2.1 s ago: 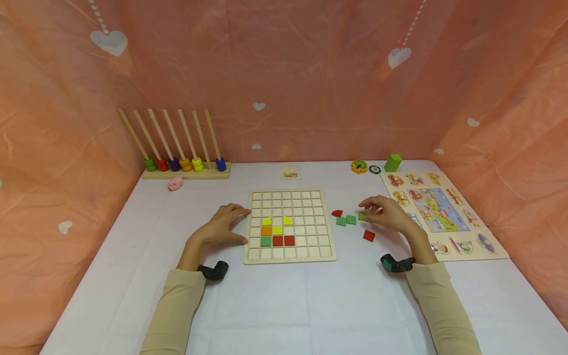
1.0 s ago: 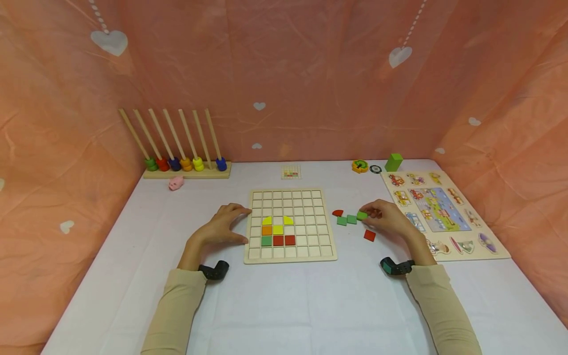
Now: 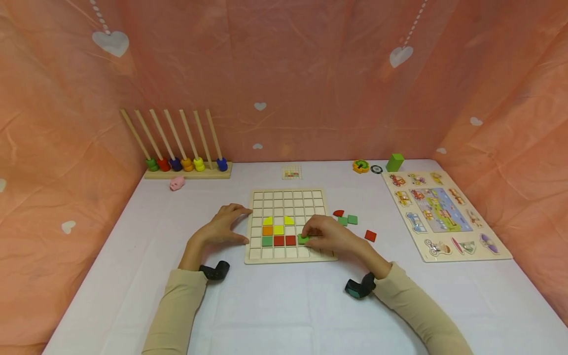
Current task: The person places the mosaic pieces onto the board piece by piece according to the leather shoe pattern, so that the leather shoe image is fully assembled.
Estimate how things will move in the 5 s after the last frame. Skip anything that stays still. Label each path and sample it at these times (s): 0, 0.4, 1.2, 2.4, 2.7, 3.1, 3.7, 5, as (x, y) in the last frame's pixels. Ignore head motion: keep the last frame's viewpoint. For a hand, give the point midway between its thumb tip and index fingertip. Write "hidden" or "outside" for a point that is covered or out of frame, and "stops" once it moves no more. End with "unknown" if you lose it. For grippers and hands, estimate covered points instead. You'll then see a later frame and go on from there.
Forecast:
green square tile: (352, 220) (352, 220) hidden (322, 231) (316, 239) stops
green square tile: (343, 221) (343, 221) (343, 221) (343, 221) (343, 221) (343, 221) (343, 221) (303, 228)
right hand: (301, 241) (300, 243) (340, 212) (319, 234) (312, 242) (311, 243) (341, 216) (299, 229)

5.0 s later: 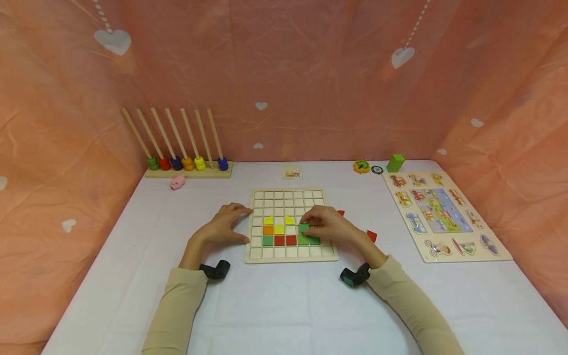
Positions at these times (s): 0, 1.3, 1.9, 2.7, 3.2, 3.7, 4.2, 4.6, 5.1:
green square tile: (304, 228) (290, 229) stops
red square tile: (372, 236) (372, 236) (372, 236) (370, 234) (363, 228) (322, 222) (302, 227) stops
right hand: (300, 229) (299, 220) (349, 218) (365, 235) (358, 229) (320, 221) (298, 226) (296, 227) (307, 214)

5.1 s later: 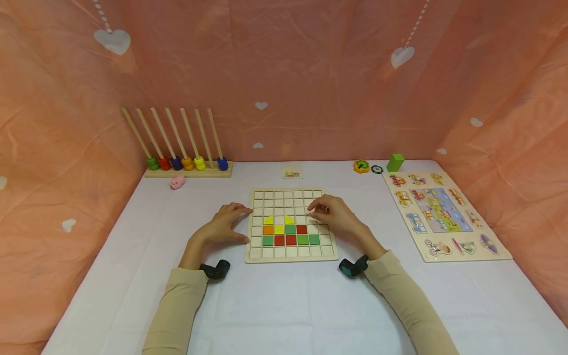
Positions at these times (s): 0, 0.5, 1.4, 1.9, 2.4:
red quarter-circle tile: (339, 213) (338, 213) (336, 211) (318, 223) (312, 229)
right hand: (307, 214) (333, 210) (331, 211) (314, 222) (308, 227)

